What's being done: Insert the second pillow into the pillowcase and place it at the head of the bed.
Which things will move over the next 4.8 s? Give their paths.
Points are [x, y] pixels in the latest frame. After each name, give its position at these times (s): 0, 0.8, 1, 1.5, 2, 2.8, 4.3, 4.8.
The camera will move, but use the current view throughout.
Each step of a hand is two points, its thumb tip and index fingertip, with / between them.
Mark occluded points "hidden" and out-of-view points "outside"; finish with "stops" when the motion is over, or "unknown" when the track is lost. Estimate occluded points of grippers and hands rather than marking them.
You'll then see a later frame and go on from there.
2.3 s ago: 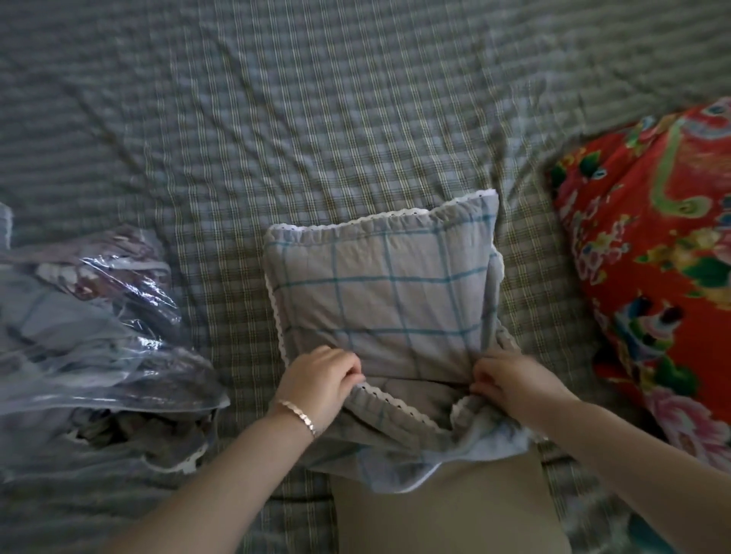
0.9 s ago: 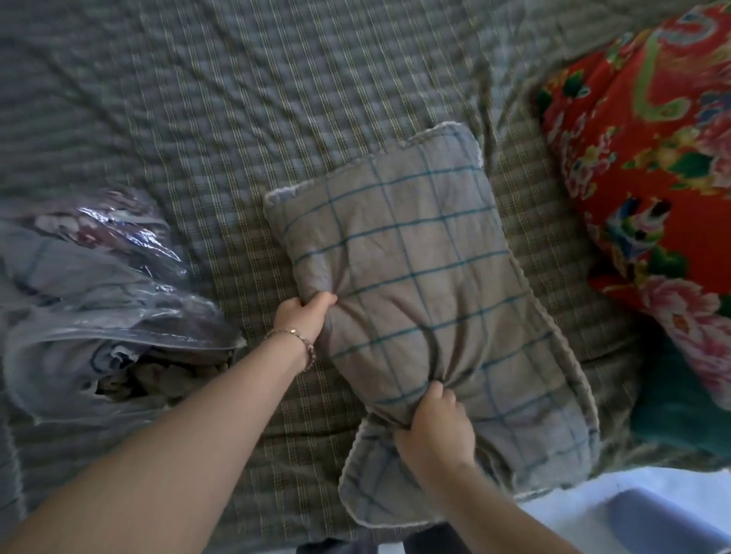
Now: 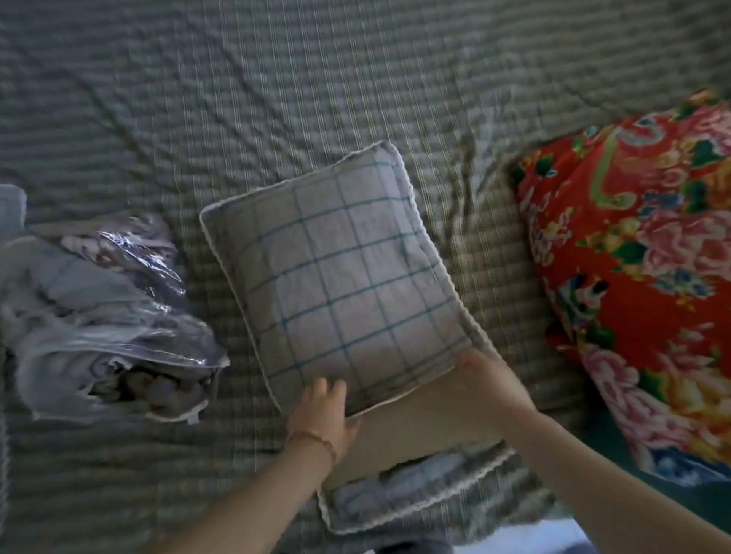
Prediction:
gray pillowcase with blue checks: [348, 320] [360, 320] [361, 326] [356, 328] [362, 323] [352, 336] [358, 334] [374, 329]
tan pillow: [411, 425] [412, 435] [402, 443] [398, 416] [400, 418] [406, 418] [366, 429] [418, 418]
left hand: [357, 412]/[343, 388] [341, 454]/[309, 458] [351, 457]/[337, 460] [380, 413]/[377, 418] [349, 487]/[362, 478] outside [440, 427]/[440, 391] [488, 465]/[470, 472]
right hand: [458, 367]/[451, 360] [453, 421]/[493, 399] [416, 432]/[465, 401] [374, 430]/[428, 395] [403, 407]/[437, 371] [392, 464]/[378, 458] [490, 513]/[495, 520] [496, 502]/[501, 485]

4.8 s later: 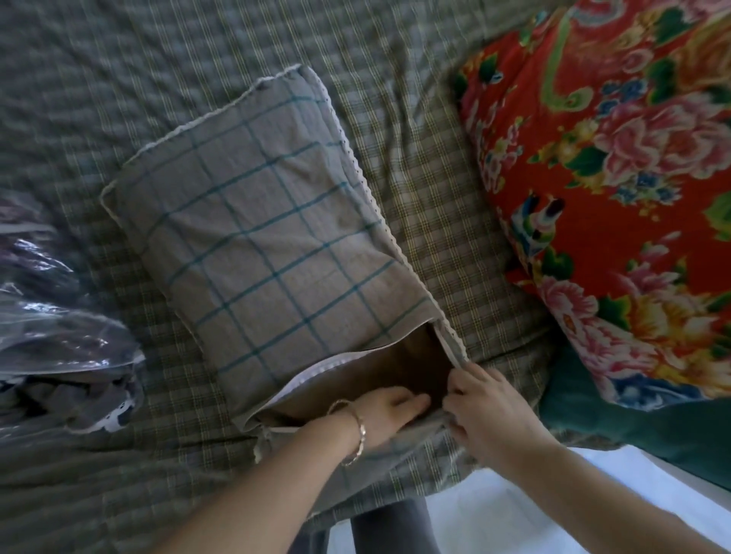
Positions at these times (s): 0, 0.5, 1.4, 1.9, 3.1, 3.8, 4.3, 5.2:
gray pillowcase with blue checks: [297, 286] [297, 278] [264, 285] [269, 287] [288, 286] outside hidden outside
left hand: [440, 419]/[423, 428] [238, 443]/[228, 414] [233, 425]/[234, 428] [207, 429]/[215, 441] [296, 375]/[283, 381] outside unknown
right hand: [450, 458]/[454, 441] [418, 343]/[431, 296] [223, 433]/[231, 433] [285, 407]/[286, 411] [378, 327]/[389, 344] unknown

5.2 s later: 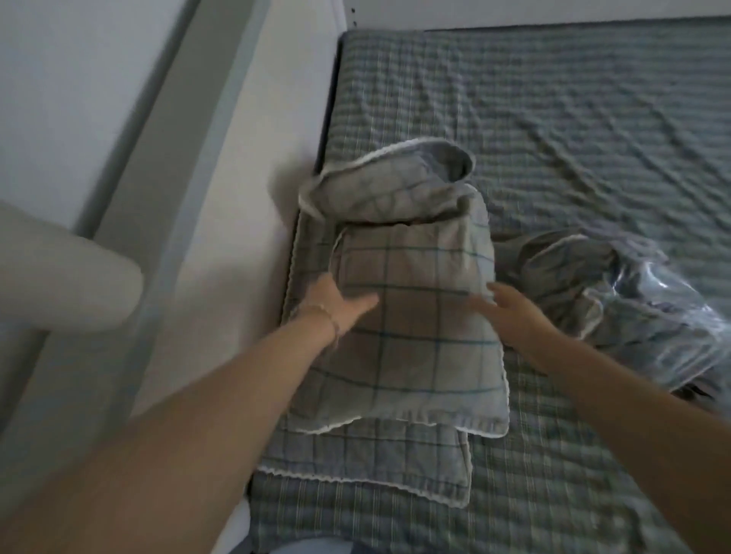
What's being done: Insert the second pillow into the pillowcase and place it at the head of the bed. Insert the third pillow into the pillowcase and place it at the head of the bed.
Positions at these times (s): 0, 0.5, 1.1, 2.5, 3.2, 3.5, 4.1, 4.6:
gray pillowcase with blue checks: [405, 303] [401, 300] [379, 351] [377, 334] [366, 336] [343, 339] [310, 315] [310, 315]
brown pillowcase with white trim: [686, 394] [686, 394] [686, 394] [686, 394] [686, 394] [686, 394] [686, 394] outside
left hand: [374, 286]/[332, 272] [368, 296]/[364, 299] [331, 297]/[283, 282] [377, 303]/[363, 278] [324, 366]/[297, 373] [428, 392]/[428, 353] [724, 362]/[718, 329] [729, 362]/[699, 346]
right hand: [464, 290]/[478, 285] [475, 320]/[481, 335] [443, 332]/[473, 323] [392, 306]/[407, 287] [434, 395]/[456, 391] [491, 426]/[482, 436] outside/[716, 437] outside

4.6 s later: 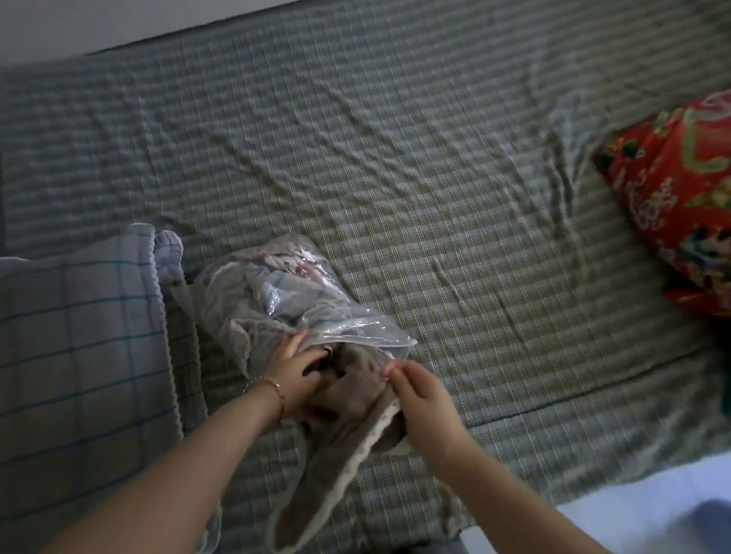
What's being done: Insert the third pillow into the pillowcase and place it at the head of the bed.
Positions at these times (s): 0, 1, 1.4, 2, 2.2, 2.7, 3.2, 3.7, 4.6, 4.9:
brown pillowcase with white trim: [343, 423] [686, 367] outside [714, 261] [710, 290] [672, 358] [688, 340] [730, 378] outside outside
left hand: [324, 371]/[331, 349] [724, 305]/outside [664, 226]/[612, 245] [528, 302]/[527, 297] [626, 249]/[657, 249] [577, 296]/[575, 281] [618, 325]/[625, 301] [680, 346]/outside [694, 385]/[700, 394] outside
right hand: [384, 371]/[374, 382] outside outside outside outside outside outside outside outside outside

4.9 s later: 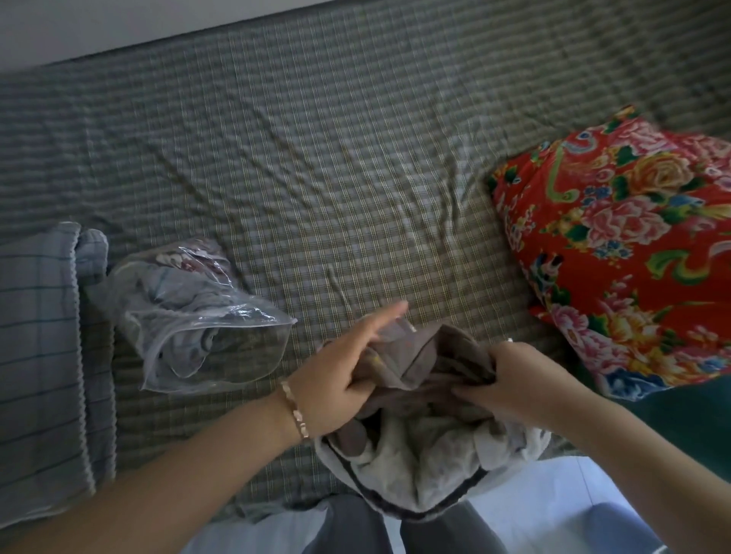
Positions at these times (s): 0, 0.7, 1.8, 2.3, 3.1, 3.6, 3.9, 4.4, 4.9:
brown pillowcase with white trim: [423, 417] [367, 308] [459, 282] [431, 256] [302, 324] [312, 303] [330, 276] [298, 277] [311, 284]
red floral pillow: [628, 246] [628, 246] [662, 241] [691, 225] [425, 373] [399, 343] [394, 353] [394, 352] [389, 344]
left hand: [375, 371]/[415, 309] [341, 322]/[356, 271] [448, 278]/[445, 247] [395, 251]/[379, 220] [333, 370]/[354, 340] [356, 299]/[353, 302] [351, 285]/[355, 281] [315, 300]/[324, 283] [358, 287]/[351, 285]
right hand: [451, 391]/[471, 389] [373, 412]/[341, 363] [560, 277]/[581, 254] [626, 267]/[605, 248] [455, 311]/[494, 308] [335, 360]/[390, 326] [358, 323]/[400, 303] [398, 327]/[418, 317] [366, 326]/[406, 305]

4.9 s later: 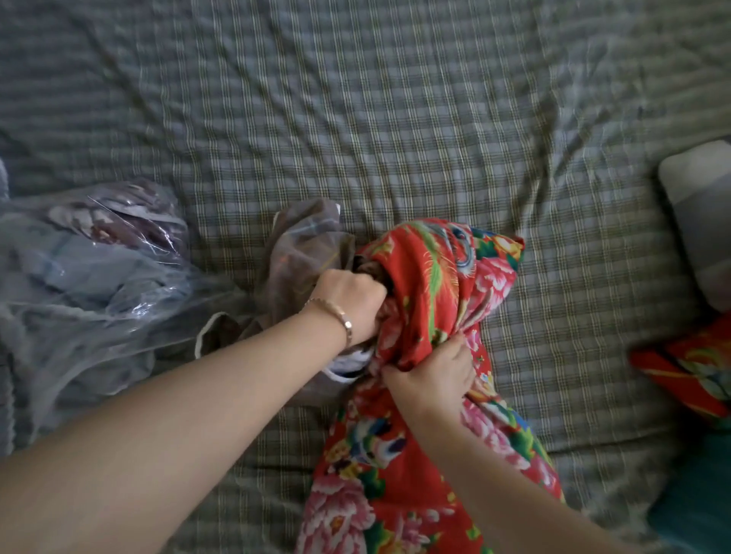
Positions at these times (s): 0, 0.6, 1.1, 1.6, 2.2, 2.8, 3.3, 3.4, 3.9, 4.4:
brown pillowcase with white trim: [308, 286] [320, 318] [301, 283] [500, 348] [487, 273] [485, 361] [490, 283] [502, 276] [529, 237] [460, 262]
red floral pillow: [423, 400] [427, 393] [476, 472] outside [543, 479] outside [556, 485] [558, 474] [587, 469] [580, 447]
left hand: [384, 303]/[373, 294] [375, 307]/[370, 281] [249, 271]/[299, 202] [389, 457]/[457, 423] [414, 383]/[404, 321] [667, 537]/outside [352, 380]/[360, 349] [372, 387]/[385, 363] [399, 306]/[395, 313] [438, 362]/[412, 347]
right hand: [389, 365]/[453, 336] [429, 347]/[464, 320] [554, 538]/[497, 465] [562, 537]/[509, 471] [588, 412]/[578, 388] [561, 444]/[538, 330] [584, 397]/[604, 373] [602, 380]/[625, 369] [576, 414]/[647, 321] [460, 416]/[469, 336]

